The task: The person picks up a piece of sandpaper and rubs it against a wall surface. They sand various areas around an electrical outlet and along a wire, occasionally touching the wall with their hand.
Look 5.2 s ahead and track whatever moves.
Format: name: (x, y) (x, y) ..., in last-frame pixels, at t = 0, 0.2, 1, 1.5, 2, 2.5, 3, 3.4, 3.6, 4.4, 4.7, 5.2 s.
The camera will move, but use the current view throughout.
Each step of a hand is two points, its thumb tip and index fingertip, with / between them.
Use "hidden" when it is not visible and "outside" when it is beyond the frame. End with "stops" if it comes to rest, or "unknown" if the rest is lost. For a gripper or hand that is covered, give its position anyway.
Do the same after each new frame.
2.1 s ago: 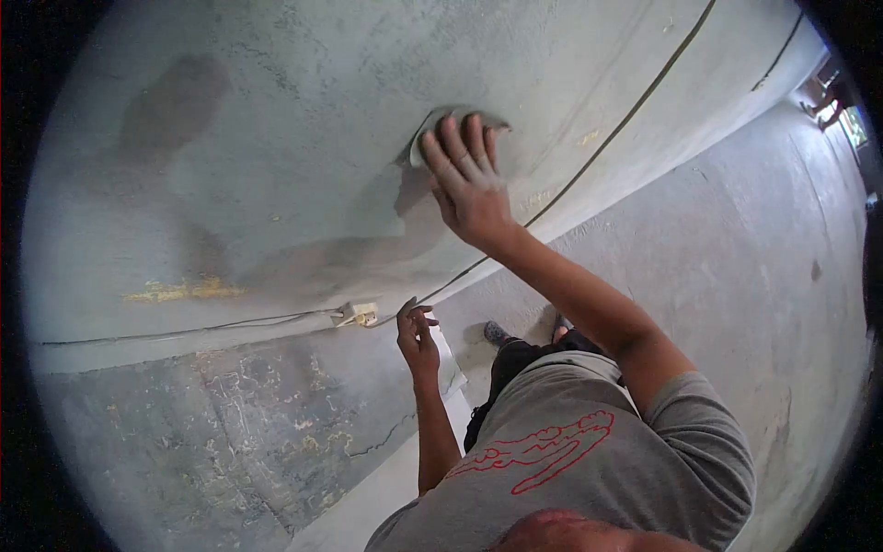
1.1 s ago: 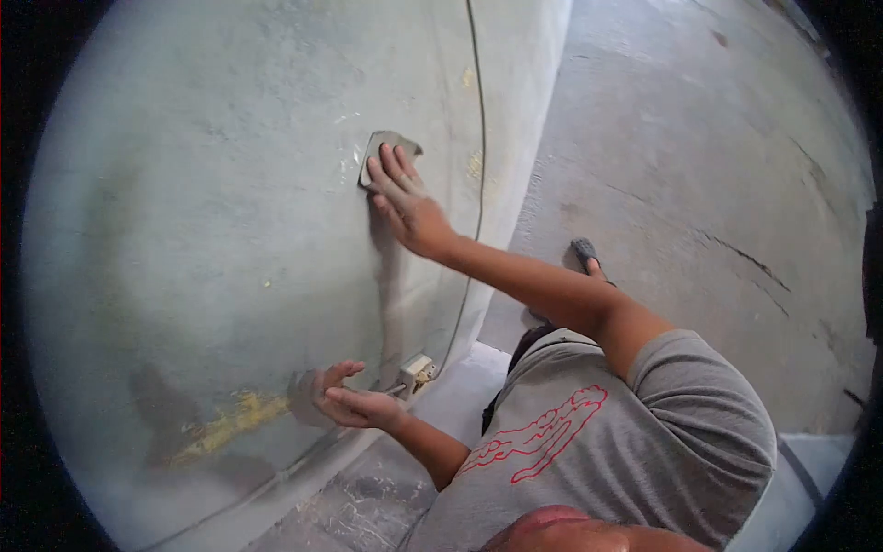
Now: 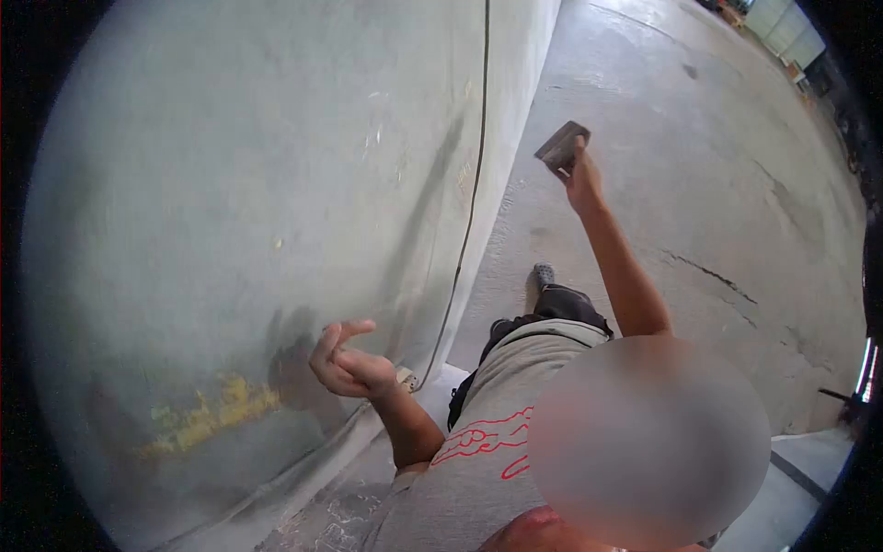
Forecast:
folded gray sandpaper: (561, 146) (522, 133) (476, 91) (478, 96) (475, 107) (470, 132) (483, 97) (480, 98) (492, 76) (480, 108) (492, 93) (490, 111)
left hand: (335, 356)/(334, 328) (328, 321)/(329, 291) (307, 222)/(320, 228) (289, 237)/(313, 241) (334, 234)/(345, 241) (298, 346)/(320, 324) (282, 290)/(312, 278) (284, 235)/(317, 240) (274, 245)/(311, 250) (278, 231)/(309, 249) (283, 224)/(305, 251) (276, 235)/(299, 258)
right hand: (577, 141)/(562, 143) (524, 131)/(520, 135) (475, 108)/(479, 88) (476, 115)/(479, 94) (470, 121)/(474, 108) (462, 139)/(467, 131) (480, 97)/(482, 99) (475, 105)/(481, 101) (487, 79)/(490, 80) (478, 109)/(481, 111) (491, 97)/(491, 101) (489, 113)/(484, 124)

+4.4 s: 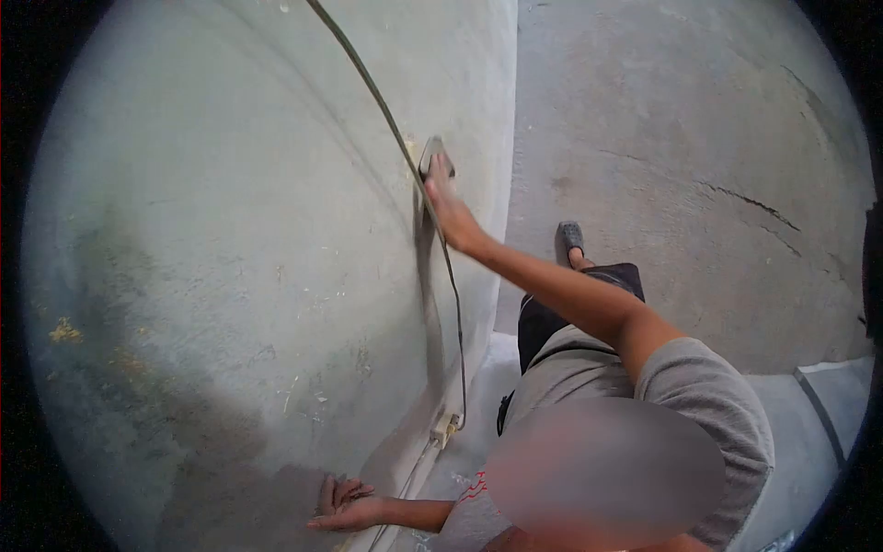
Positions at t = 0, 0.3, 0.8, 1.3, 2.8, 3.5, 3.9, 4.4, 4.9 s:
folded gray sandpaper: (436, 160) (450, 108) (455, 130) (463, 146) (443, 134) (427, 156) (433, 167) (442, 158) (446, 152)
right hand: (431, 175)/(440, 153) (448, 123)/(453, 113) (453, 143)/(454, 144) (459, 152)/(458, 155) (440, 153)/(446, 135) (426, 182)/(428, 150) (431, 189)/(436, 158) (441, 161)/(443, 154) (441, 160)/(442, 156)

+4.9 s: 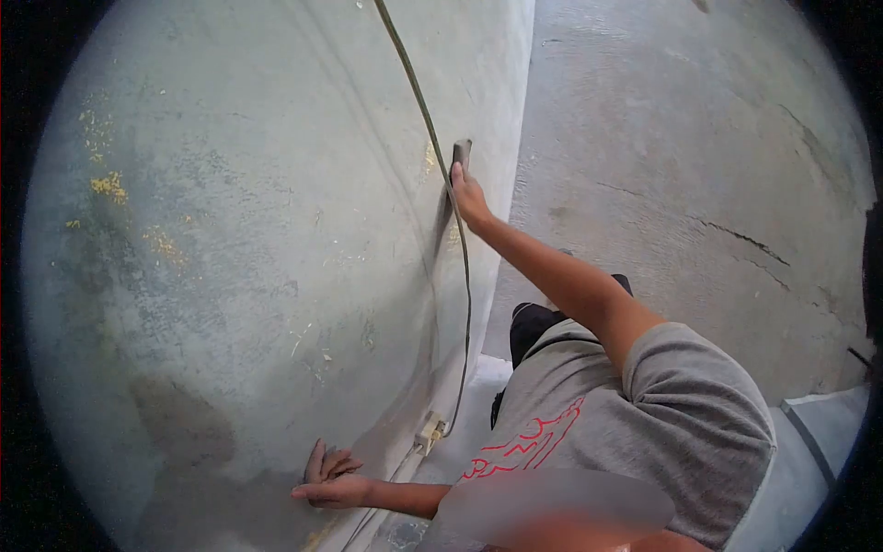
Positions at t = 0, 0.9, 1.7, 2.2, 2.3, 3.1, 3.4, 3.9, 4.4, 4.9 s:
folded gray sandpaper: (461, 160) (460, 153) (491, 162) (444, 271) (445, 274) (459, 233) (474, 159) (469, 193) (473, 194) (477, 168)
left hand: (294, 489)/(312, 443) (294, 487)/(318, 444) (294, 487)/(320, 447) (302, 495)/(312, 445) (304, 500)/(310, 447) (319, 533)/(310, 475) (361, 520)/(297, 496) (351, 478)/(309, 450) (338, 463)/(301, 436) (339, 482)/(302, 461)
right hand: (457, 166)/(456, 164) (457, 166)/(466, 149) (492, 164)/(489, 174) (449, 290)/(447, 268) (448, 290)/(447, 264) (454, 247)/(460, 228) (469, 171)/(474, 159) (464, 213)/(467, 192) (470, 214)/(472, 193) (474, 179)/(473, 183)

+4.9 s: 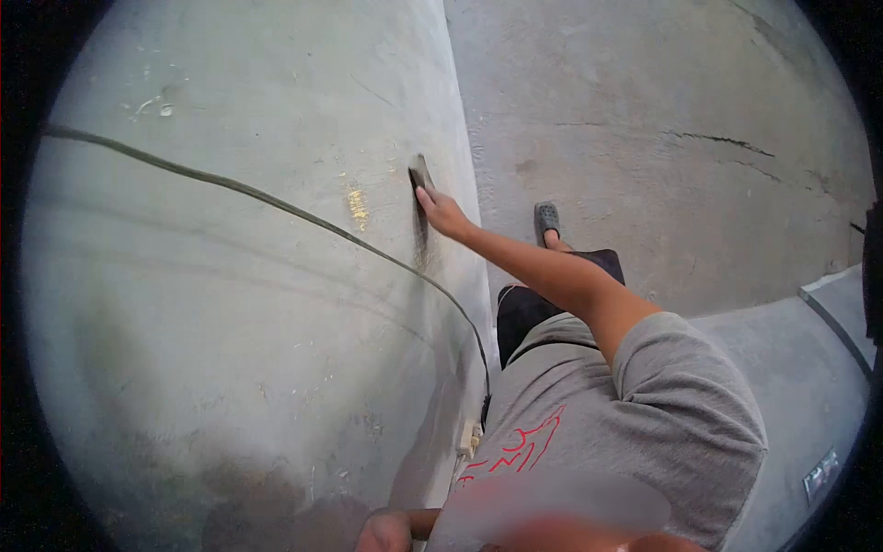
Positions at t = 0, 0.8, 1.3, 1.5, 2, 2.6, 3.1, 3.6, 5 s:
folded gray sandpaper: (421, 177) (416, 184) (412, 150) (412, 207) (411, 222) (487, 290) (431, 257) (418, 160) (421, 178)
left hand: outside outside outside outside outside (442, 537)/(429, 534) outside outside/(372, 541) outside/(374, 534)
right hand: (421, 194)/(422, 193) (416, 203)/(416, 190) (410, 160)/(411, 161) (415, 220)/(413, 207) (414, 241)/(413, 230) (485, 286)/(478, 286) (428, 259)/(425, 260) (417, 163)/(414, 170) (416, 170)/(414, 190)

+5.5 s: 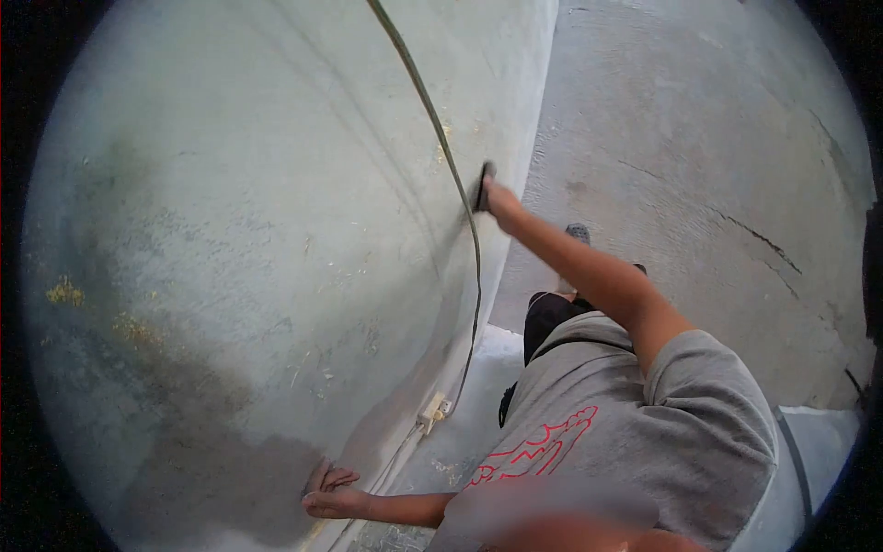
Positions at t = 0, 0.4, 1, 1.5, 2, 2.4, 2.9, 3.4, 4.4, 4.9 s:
folded gray sandpaper: (486, 186) (478, 223) (487, 204) (502, 137) (491, 201) (504, 110) (498, 187) (502, 185) (483, 243) (576, 199)
left hand: (300, 499)/(323, 464) (299, 500)/(323, 462) (300, 499)/(320, 464) (301, 501)/(320, 466) (298, 499)/(324, 469) (299, 501)/(321, 465) (300, 503)/(321, 468) (298, 499)/(313, 473) (303, 510)/(310, 459) (391, 541)/(359, 512)
right hand: (483, 179)/(473, 190) (477, 218)/(470, 227) (486, 205)/(483, 210) (503, 138)/(495, 144) (491, 190)/(486, 200) (503, 113)/(501, 118) (497, 178)/(488, 186) (501, 181)/(497, 189) (484, 236)/(482, 240) (583, 206)/(560, 190)

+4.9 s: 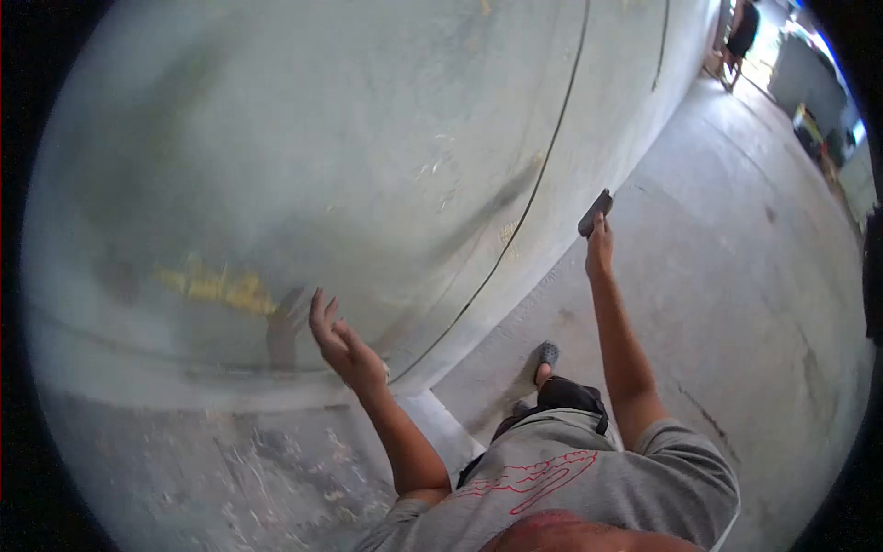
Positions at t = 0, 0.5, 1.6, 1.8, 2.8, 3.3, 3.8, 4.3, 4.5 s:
folded gray sandpaper: (595, 213) (531, 61) outside outside (212, 19) (206, 58) outside hidden hidden
left hand: (336, 325)/(319, 295) (381, 395)/(358, 377) (472, 398)/(460, 389) (458, 427)/(448, 419) (377, 442)/(369, 432) (462, 437)/(463, 441) (472, 464)/(477, 468) (463, 441)/(455, 436) (469, 431)/(464, 420)
right hand: (599, 212)/(587, 209) (519, 94)/(523, 67) outside outside (193, 80)/outside (202, 122)/(206, 44) (192, 37)/outside unknown

